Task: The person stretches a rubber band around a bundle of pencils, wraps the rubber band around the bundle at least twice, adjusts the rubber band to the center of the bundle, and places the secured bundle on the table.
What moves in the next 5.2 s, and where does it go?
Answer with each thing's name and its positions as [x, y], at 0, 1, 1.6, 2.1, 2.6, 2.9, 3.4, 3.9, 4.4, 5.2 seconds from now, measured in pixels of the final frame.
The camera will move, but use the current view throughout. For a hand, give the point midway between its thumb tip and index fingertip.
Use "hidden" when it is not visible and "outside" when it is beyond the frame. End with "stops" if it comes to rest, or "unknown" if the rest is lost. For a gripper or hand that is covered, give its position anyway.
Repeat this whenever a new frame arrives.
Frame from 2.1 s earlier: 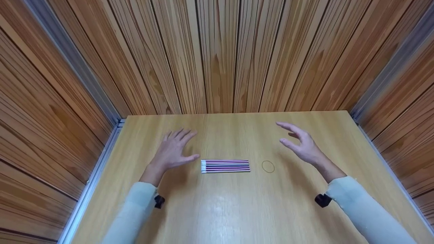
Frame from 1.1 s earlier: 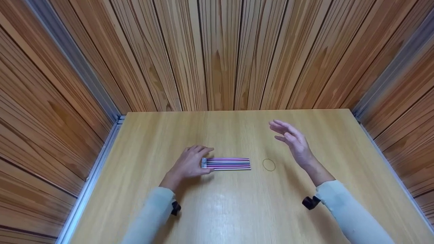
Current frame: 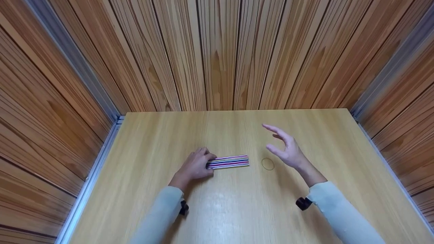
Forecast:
bundle of colored pencils: [226, 163] [225, 163] [226, 163] [226, 165] [224, 163] [223, 162] [222, 156] [220, 147] [222, 142] [228, 146]
left hand: [218, 165] [217, 167] [218, 166] [218, 167] [217, 165] [218, 164] [218, 161] [215, 152] [217, 149] [222, 152]
right hand: [269, 136] [266, 140] [267, 140] [267, 137] [264, 140] [264, 142] [266, 139] [264, 141] [258, 144] [253, 146]

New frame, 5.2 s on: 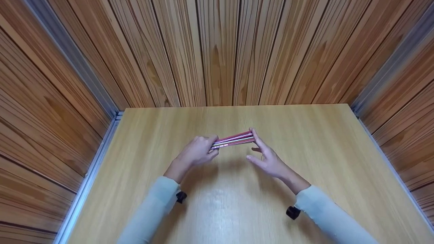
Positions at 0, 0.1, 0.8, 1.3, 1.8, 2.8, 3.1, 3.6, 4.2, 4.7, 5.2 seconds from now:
bundle of colored pencils: [227, 142] [227, 142] [227, 143] [224, 142] [225, 143] [219, 144] [215, 143] stops
left hand: [222, 148] [222, 148] [222, 149] [221, 149] [222, 150] [216, 151] [213, 150] [212, 148] stops
right hand: [253, 142] [251, 143] [251, 142] [251, 144] [250, 143] [250, 146] [258, 140] [262, 140] [268, 153] [269, 163] [271, 165]

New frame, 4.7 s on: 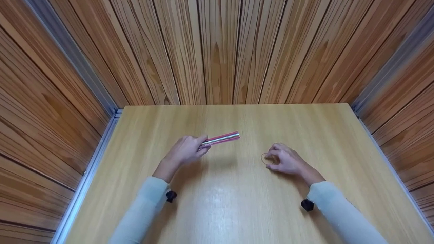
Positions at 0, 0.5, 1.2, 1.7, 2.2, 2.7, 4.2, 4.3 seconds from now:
bundle of colored pencils: [214, 141] [212, 141] [212, 142] [212, 143] [212, 143] [212, 142] [220, 143] [224, 144]
rubber band: [267, 159] [267, 158] [266, 159] [265, 148] [269, 147] [267, 150] [257, 145] [257, 145]
left hand: [211, 148] [209, 148] [210, 149] [210, 150] [209, 150] [209, 150] [217, 149] [221, 151]
right hand: [269, 163] [271, 164] [270, 164] [272, 149] [274, 143] [265, 146] [256, 147] [254, 147]

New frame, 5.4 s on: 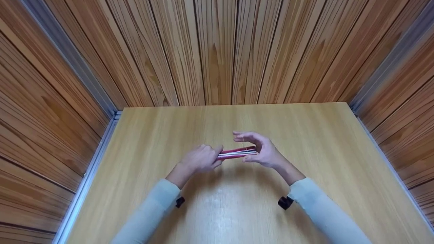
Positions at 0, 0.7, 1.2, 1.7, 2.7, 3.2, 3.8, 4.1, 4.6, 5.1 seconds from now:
bundle of colored pencils: [231, 154] [229, 158] [229, 154] [224, 144] [221, 136] [222, 139] [226, 145] [227, 148] [227, 152] [229, 156]
rubber band: [244, 146] [242, 148] [241, 150] [234, 156] [245, 145] [252, 138] [248, 143] [244, 146] [243, 147] [242, 151]
left hand: [225, 159] [225, 164] [225, 160] [222, 154] [223, 148] [223, 147] [221, 150] [221, 152] [224, 156] [228, 162]
right hand: [241, 148] [238, 149] [237, 152] [232, 165] [243, 148] [251, 135] [242, 141] [238, 146] stops

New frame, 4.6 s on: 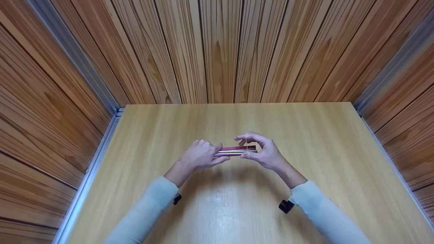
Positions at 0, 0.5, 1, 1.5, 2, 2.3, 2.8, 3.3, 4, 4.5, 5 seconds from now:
bundle of colored pencils: [230, 151] [231, 156] [226, 147] [223, 136] [228, 128] [229, 130] [230, 140] [227, 143] [228, 143] [234, 140] [239, 144]
rubber band: [246, 146] [245, 150] [242, 151] [243, 147] [258, 134] [259, 131] [251, 136] [245, 142] [243, 143] [252, 140] [255, 144]
left hand: [226, 155] [230, 161] [226, 153] [223, 144] [230, 137] [229, 137] [226, 144] [222, 145] [224, 146] [225, 142] [231, 146]
right hand: [240, 147] [239, 149] [239, 154] [242, 157] [259, 136] [261, 131] [256, 134] [248, 142] [248, 144] [256, 140] [255, 143]

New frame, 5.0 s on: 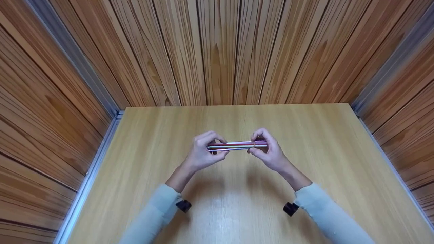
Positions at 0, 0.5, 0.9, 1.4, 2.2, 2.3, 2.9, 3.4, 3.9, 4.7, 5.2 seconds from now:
rubber band: [254, 145] [249, 144] [249, 145] [245, 144] [244, 145] [245, 146] [243, 150] [243, 148] [243, 147] [243, 149] [237, 144]
right hand: [254, 145] [255, 145] [250, 148] [253, 145] [252, 148] [252, 148] [246, 151] [246, 150] [247, 149] [244, 151] [252, 146]

